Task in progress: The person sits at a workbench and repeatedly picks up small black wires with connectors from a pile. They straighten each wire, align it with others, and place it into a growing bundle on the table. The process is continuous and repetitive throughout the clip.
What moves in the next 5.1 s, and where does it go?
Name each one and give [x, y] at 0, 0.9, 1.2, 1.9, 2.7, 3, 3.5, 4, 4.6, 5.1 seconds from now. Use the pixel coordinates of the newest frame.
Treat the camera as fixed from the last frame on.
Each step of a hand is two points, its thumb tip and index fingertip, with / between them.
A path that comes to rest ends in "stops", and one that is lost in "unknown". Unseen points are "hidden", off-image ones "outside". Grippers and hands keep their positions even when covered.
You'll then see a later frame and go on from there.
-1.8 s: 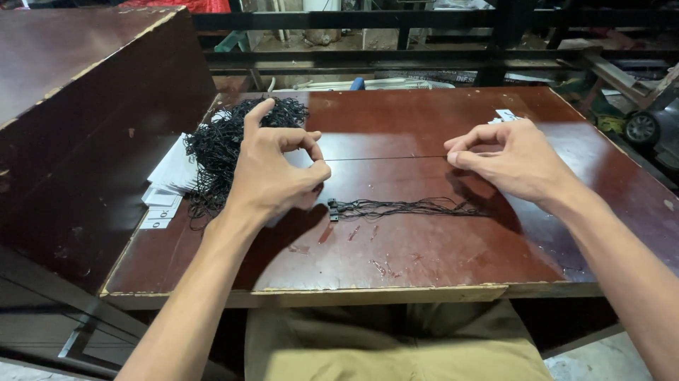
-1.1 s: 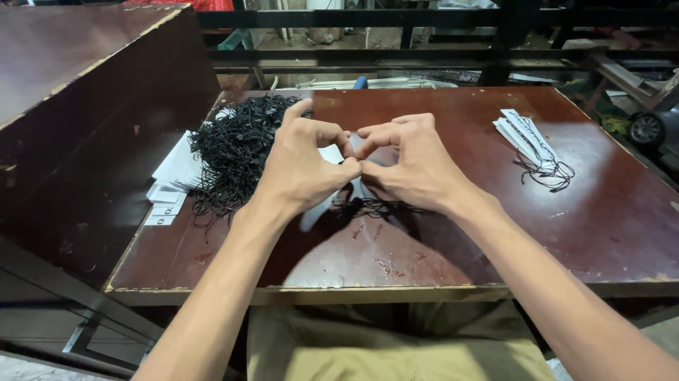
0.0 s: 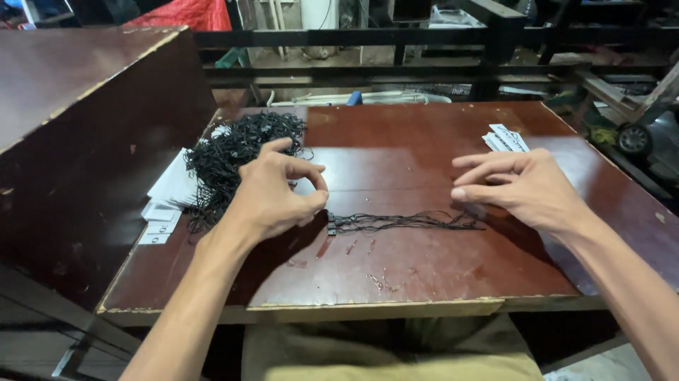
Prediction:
thin black wire with connector: [390, 189] [400, 207] [402, 210] hidden hidden hidden hidden hidden hidden hidden
thin black wire with connector: hidden hidden hidden hidden hidden [307, 162] [311, 171] [404, 176] [374, 182] [375, 180]
left hand: [318, 201]/[323, 203] [326, 222]/[331, 225] [326, 224]/[333, 224] [311, 170]/[309, 180] [313, 167]/[301, 160] [297, 171]/[295, 166] [303, 171]/[305, 169] [399, 181]/[403, 175] [366, 175]/[365, 171] [379, 186]/[380, 170]
right hand: [457, 195]/[458, 186] [466, 208]/[463, 207] [469, 210]/[466, 209] [461, 198]/[461, 208] [390, 169]/[388, 175] [390, 167]/[387, 173] [400, 163]/[395, 167] [399, 175]/[387, 160] [384, 184]/[381, 183] [375, 180]/[376, 181]

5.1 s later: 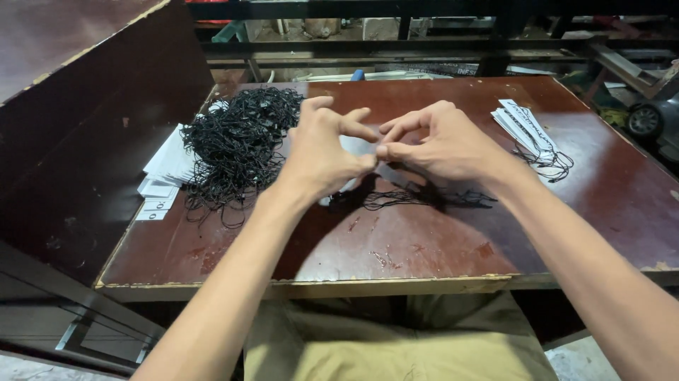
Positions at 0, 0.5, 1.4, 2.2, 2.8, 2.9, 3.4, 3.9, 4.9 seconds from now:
thin black wire with connector: [379, 157] [376, 159] [352, 155] [348, 154] [357, 150] [361, 152] [370, 162] [397, 152] [395, 150]
left hand: [382, 162]/[383, 146] [357, 166]/[362, 154] [345, 151]/[343, 158] [339, 157]/[337, 158] [303, 157]/[303, 155] [303, 162]/[303, 160] [310, 167]/[313, 163] [394, 160]/[399, 151] [373, 158]/[380, 151]
right hand: [379, 156]/[380, 158] [390, 144]/[391, 147] [361, 161]/[367, 166] [356, 158]/[361, 159] [410, 150]/[415, 153] [416, 149]/[420, 151] [425, 154]/[424, 154] [405, 151]/[399, 152] [425, 156]/[418, 155]

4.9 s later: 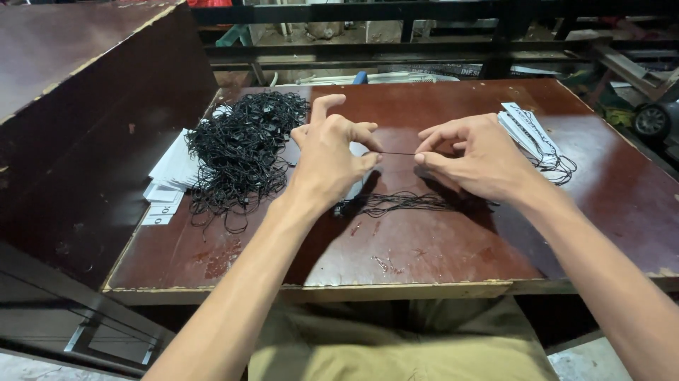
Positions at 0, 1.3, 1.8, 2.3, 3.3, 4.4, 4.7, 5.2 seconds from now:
thin black wire with connector: [398, 153] [411, 168] [415, 185] [418, 191] [418, 197] hidden hidden hidden
left hand: [376, 162]/[383, 155] [347, 175]/[351, 170] [344, 188]/[349, 188] [348, 192]/[352, 193] [350, 201]/[349, 209] [280, 157]/[276, 136] [277, 162]/[262, 134] [254, 141]/[252, 142]
right hand: [428, 160]/[421, 158] [477, 173]/[476, 175] [486, 187]/[486, 197] [487, 193]/[486, 198] [487, 200]/[482, 199] [333, 168]/[329, 170] [293, 150]/[285, 146] [313, 132]/[310, 142]

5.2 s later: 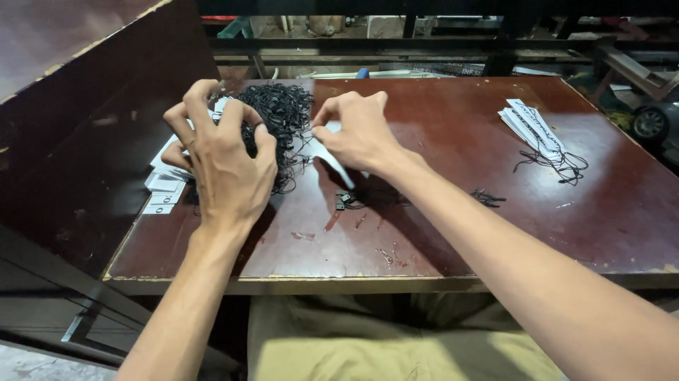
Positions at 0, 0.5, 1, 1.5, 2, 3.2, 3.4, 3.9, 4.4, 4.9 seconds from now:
thin black wire with connector: [306, 143] [331, 128] [360, 127] [382, 137] [410, 145] [361, 155] [362, 156] [361, 156] [383, 142] [377, 138]
left hand: [258, 133]/[255, 134] [284, 136]/[283, 131] [356, 135]/[353, 126] [309, 140]/[310, 138] [315, 139]/[315, 138] [316, 145]/[310, 146] [317, 146]/[313, 147] [316, 151]/[321, 149] [380, 146]/[378, 145] [371, 149]/[366, 148]
right hand: [316, 125]/[312, 136] [365, 122]/[357, 131] [368, 124]/[365, 132] [385, 111]/[383, 107] [405, 120]/[401, 112] [413, 138]/[407, 128] [413, 154]/[407, 141] [407, 163]/[410, 166] [397, 144]/[391, 135] [401, 145]/[396, 131]

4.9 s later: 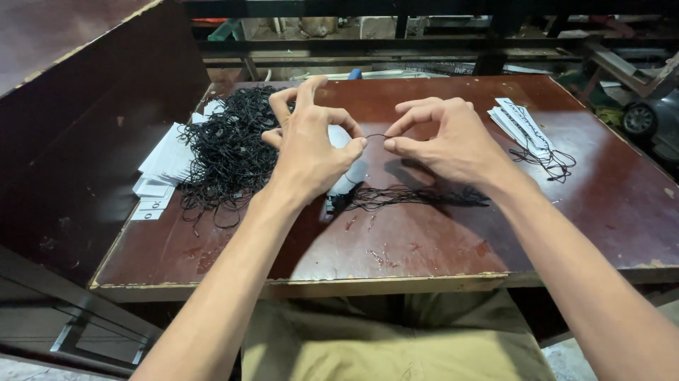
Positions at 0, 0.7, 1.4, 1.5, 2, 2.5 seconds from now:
thin black wire with connector: [367, 139] [368, 151] [381, 157] [382, 157] [379, 145] [387, 143]
left hand: [361, 149]/[357, 149] [357, 159]/[352, 159] [377, 166]/[379, 157] [378, 166]/[378, 159] [357, 158]/[352, 154] [332, 156]/[328, 155]
right hand: [391, 145]/[386, 131] [378, 160]/[379, 150] [387, 157]/[394, 159] [385, 157]/[391, 157] [406, 147]/[416, 151] [433, 142]/[439, 144]

